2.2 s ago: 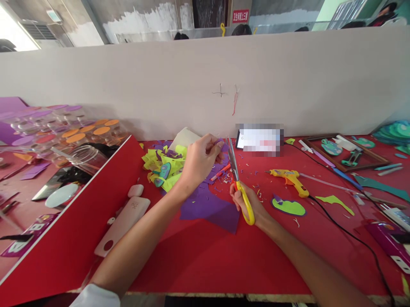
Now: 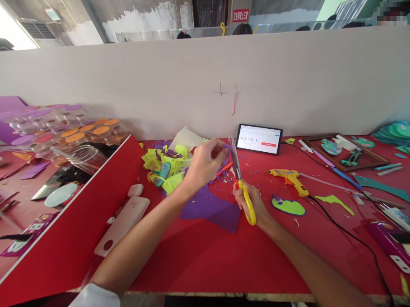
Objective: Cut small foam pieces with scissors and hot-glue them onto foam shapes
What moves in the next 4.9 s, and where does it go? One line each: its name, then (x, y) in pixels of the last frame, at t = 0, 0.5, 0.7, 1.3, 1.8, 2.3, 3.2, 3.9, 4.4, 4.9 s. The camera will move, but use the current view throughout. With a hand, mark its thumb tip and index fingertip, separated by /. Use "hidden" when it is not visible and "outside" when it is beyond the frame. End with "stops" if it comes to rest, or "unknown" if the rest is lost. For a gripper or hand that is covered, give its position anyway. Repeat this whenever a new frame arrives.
small purple foam piece: (227, 149) (225, 146) (225, 145) (222, 144) (221, 143) (220, 142) (214, 139) (227, 148) stops
left hand: (227, 150)/(225, 155) (225, 148)/(224, 153) (224, 146)/(222, 153) (222, 147)/(221, 154) (221, 145)/(219, 152) (219, 144)/(218, 150) (216, 141)/(214, 139) (226, 150)/(223, 155) stops

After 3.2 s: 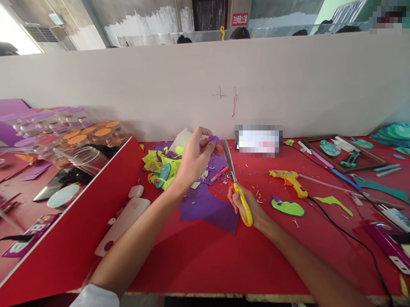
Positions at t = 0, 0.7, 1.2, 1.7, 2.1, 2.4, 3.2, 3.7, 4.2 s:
small purple foam piece: (213, 141) (226, 149) stops
left hand: (215, 143)/(213, 141) (225, 152)/(223, 157) stops

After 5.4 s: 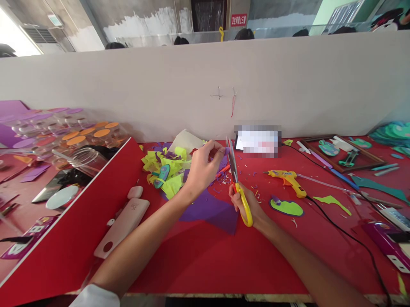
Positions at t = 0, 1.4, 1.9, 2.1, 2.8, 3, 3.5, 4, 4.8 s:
small purple foam piece: (225, 151) (212, 144) (215, 146) (216, 144) (217, 149) (216, 149) (217, 146) (220, 146) (222, 147)
left hand: (223, 150)/(222, 157) (218, 144)/(211, 154) (219, 147)/(221, 146) (217, 148)/(218, 138) (220, 148)/(225, 149) (220, 149)/(225, 146) (219, 145)/(217, 148) (220, 147)/(220, 146) (220, 148)/(221, 152)

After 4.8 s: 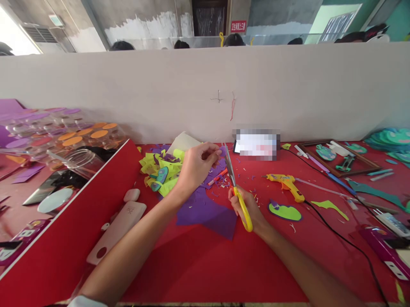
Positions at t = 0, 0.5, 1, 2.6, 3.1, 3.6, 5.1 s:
small purple foam piece: (222, 151) (221, 153) (221, 152) (221, 152) (221, 152) (217, 152) (213, 148)
left hand: (220, 152)/(220, 156) (217, 154)/(217, 159) (217, 154)/(218, 160) (219, 156)/(217, 161) (220, 156)/(217, 161) (218, 155)/(216, 161) (214, 149)/(215, 145)

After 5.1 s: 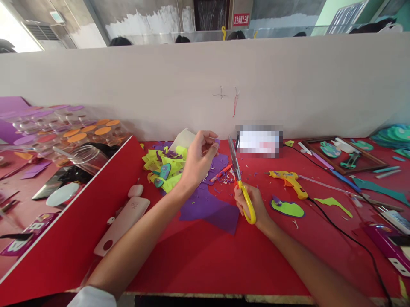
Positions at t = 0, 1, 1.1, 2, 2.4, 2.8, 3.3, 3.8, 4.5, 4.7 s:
left hand: (217, 145)/(218, 140) (222, 147)/(220, 148) (222, 147)/(219, 148) (218, 146)/(216, 152) (216, 149)/(216, 154) (215, 150)/(214, 157) (214, 151)/(213, 157) (214, 151)/(213, 159) (216, 151)/(215, 158) (218, 151)/(217, 157)

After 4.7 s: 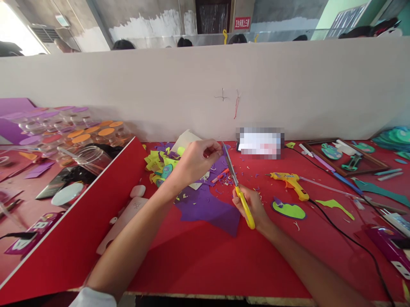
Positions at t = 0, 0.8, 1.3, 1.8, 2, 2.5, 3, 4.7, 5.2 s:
small purple foam piece: (223, 149) (225, 148) (227, 150) (225, 147) (225, 147) (225, 148) (224, 151) (227, 149) (231, 152)
left hand: (220, 153)/(219, 158) (222, 151)/(222, 157) (224, 152)/(224, 159) (221, 146)/(220, 155) (220, 149)/(221, 155) (220, 152)/(222, 157) (221, 151)/(222, 158) (224, 151)/(225, 160) (226, 154)/(228, 162)

